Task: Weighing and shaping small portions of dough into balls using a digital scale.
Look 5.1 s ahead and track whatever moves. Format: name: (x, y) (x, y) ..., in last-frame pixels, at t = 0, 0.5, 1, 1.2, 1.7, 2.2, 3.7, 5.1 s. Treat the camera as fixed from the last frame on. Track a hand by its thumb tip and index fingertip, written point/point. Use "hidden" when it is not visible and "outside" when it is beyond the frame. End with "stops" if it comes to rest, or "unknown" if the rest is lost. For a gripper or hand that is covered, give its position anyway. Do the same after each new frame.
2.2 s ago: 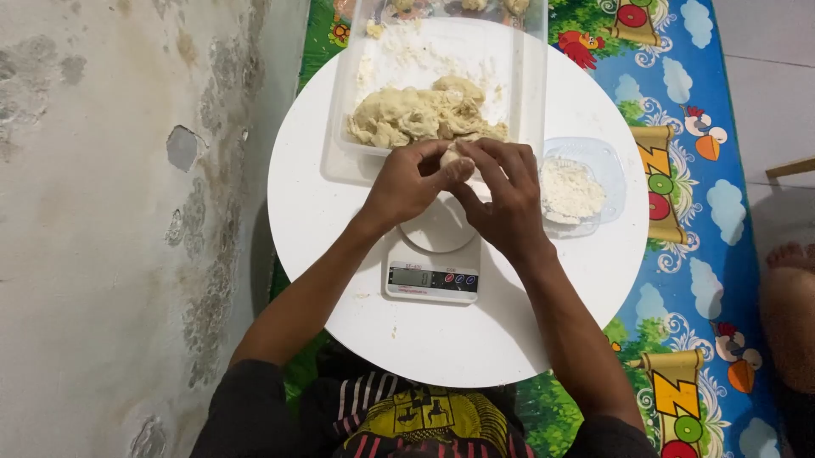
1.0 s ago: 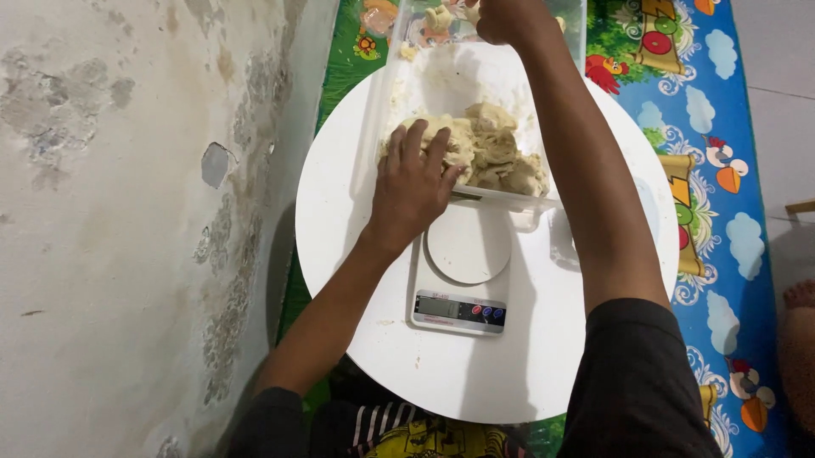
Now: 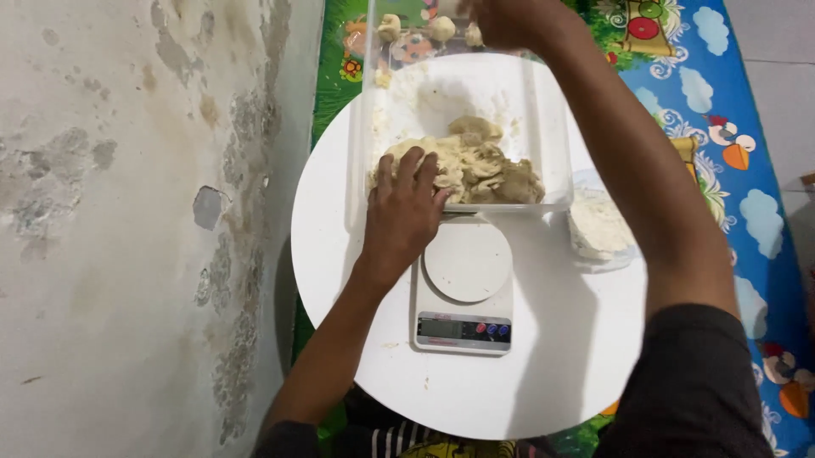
dough portion: hidden hidden hidden hidden hidden hidden (530, 134) (469, 269)
left hand: (448, 191)/(431, 159) (444, 191)/(433, 158) (443, 192)/(433, 161) (443, 192)/(431, 159) (445, 190)/(434, 158) (446, 191)/(433, 157) (481, 185)/(478, 137) (483, 173)/(473, 147)
right hand: (496, 14)/(486, 19) (472, 49)/(438, 37) (466, 50)/(431, 29) (489, 40)/(456, 26) (481, 29)/(476, 11) (506, 103)/(510, 113) (510, 117)/(537, 134) (504, 195)/(498, 192)

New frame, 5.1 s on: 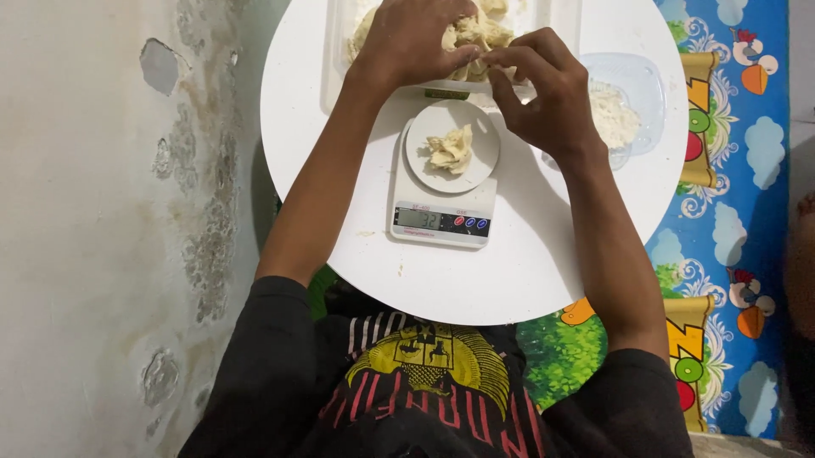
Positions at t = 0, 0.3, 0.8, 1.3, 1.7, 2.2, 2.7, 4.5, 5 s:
dough portion: (450, 150) (450, 150) (450, 150) (507, 84) (516, 67) (487, 113) (444, 155) stops
left hand: (476, 50)/(468, 17) (477, 51)/(468, 15) (477, 49)/(471, 7) (497, 114)/(506, 62) (507, 73)/(499, 60) (433, 9)/(433, 10) (446, 18)/(445, 4) (476, 53)/(497, 17) unknown
right hand: (495, 66)/(488, 59) (467, 105)/(488, 108) (458, 185)/(436, 127) (492, 97)/(504, 73) (509, 63)/(512, 87) (472, 115)/(482, 120) (456, 144)/(444, 116) (461, 117)/(472, 105) (481, 95)/(476, 96)

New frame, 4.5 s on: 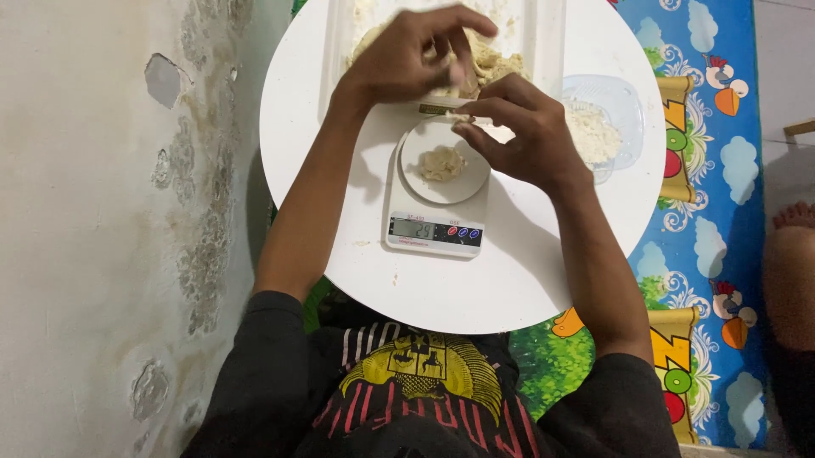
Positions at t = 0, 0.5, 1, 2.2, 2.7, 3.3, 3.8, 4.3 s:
dough portion: (441, 164) (441, 164) (441, 164) (461, 140) (473, 140) (490, 142) (474, 130) (489, 136)
right hand: (456, 128)/(466, 117) (475, 108)/(470, 109) (471, 114)/(467, 114) (436, 129)/(430, 118) (450, 123)/(431, 121) (474, 97)/(450, 125) (447, 147)/(464, 120) (502, 82)/(493, 136)

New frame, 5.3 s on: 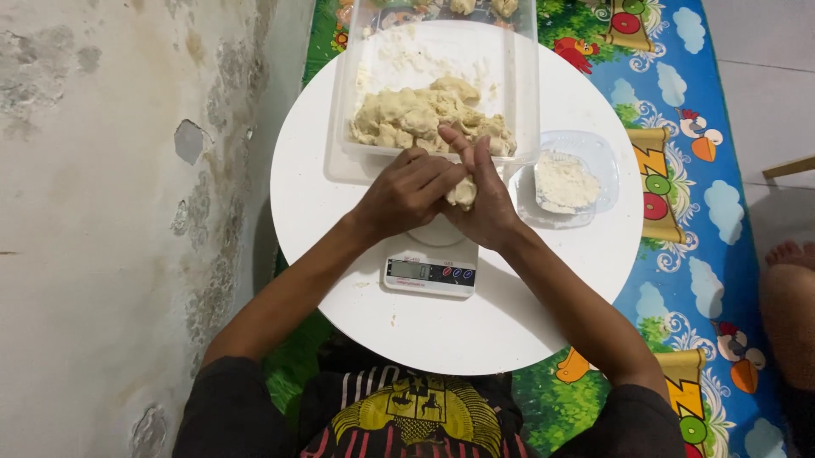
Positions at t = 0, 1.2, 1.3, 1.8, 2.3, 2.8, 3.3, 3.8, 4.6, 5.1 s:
dough portion: (461, 192) (454, 182) (452, 179) (431, 173) (440, 96) (372, 24) (383, 16) (371, 29) (371, 32) hidden
left hand: (465, 200)/(467, 172) (469, 209)/(475, 162) (469, 207)/(471, 155) (451, 191)/(444, 159) (433, 147)/(419, 108) (429, 151)/(417, 112) (427, 145)/(418, 113) (423, 143)/(419, 116) (377, 124)/(388, 79) (400, 120)/(407, 97)
right hand: (493, 133)/(441, 122) (495, 127)/(439, 148) (503, 128)/(435, 130) (442, 172)/(424, 143) (429, 108)/(425, 82) (391, 24)/(380, 1) (437, 39)/(408, 2) (405, 37)/(375, 10) (419, 148)/(419, 102) (411, 127)/(421, 126)

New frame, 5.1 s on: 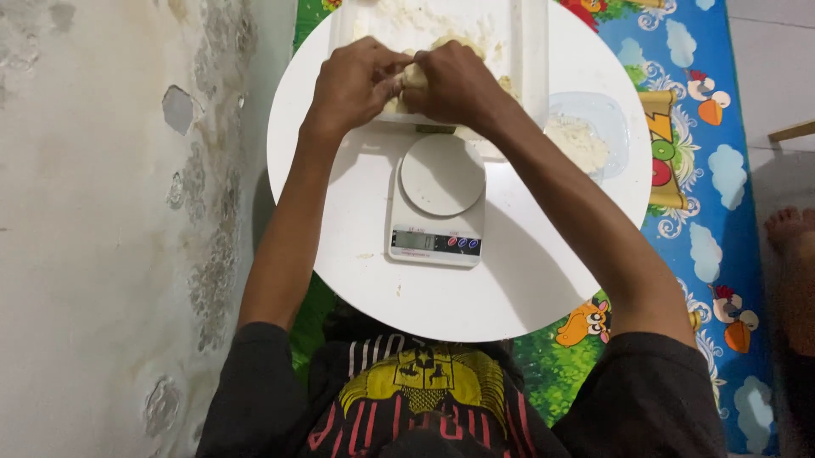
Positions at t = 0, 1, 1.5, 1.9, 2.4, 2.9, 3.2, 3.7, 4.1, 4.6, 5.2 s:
ragged dough piece: (415, 76) (444, 158) (457, 175) (457, 175) (458, 176) (449, 173) (457, 171) (460, 176) (455, 182) stops
left hand: (401, 81)/(409, 55) (401, 73)/(409, 64) (418, 89)/(431, 82) (420, 96)/(431, 88) (453, 189)/(435, 166) (445, 188)/(437, 175) (438, 172)/(423, 173) (419, 101)/(423, 108) (387, 73)/(375, 72) (374, 74)/(369, 70) (387, 80)/(393, 69)
right hand: (413, 90)/(424, 88) (455, 166)/(438, 151) (503, 123)/(486, 123) (483, 144)/(465, 146) (464, 186)/(458, 165) (455, 185)/(457, 167) (460, 180)/(464, 170) (477, 173)/(474, 166) (455, 174)/(454, 169) (473, 152)/(460, 157) (470, 154)/(459, 156)

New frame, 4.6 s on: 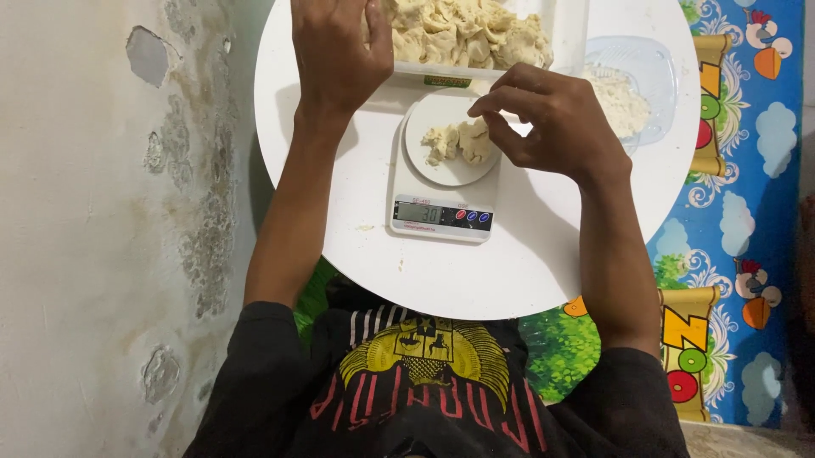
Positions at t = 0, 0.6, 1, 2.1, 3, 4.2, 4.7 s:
left hand: (372, 7)/(367, 2) (388, 15)/(395, 0) (431, 156)/(445, 139) (419, 164)/(437, 137) (412, 156)/(431, 139) stops
right hand: (489, 110)/(474, 115) (486, 111)/(472, 114) (493, 154)/(483, 133) (491, 153)/(486, 127) (493, 159)/(491, 133) (511, 16)/(527, 45) (488, 127)/(470, 113)

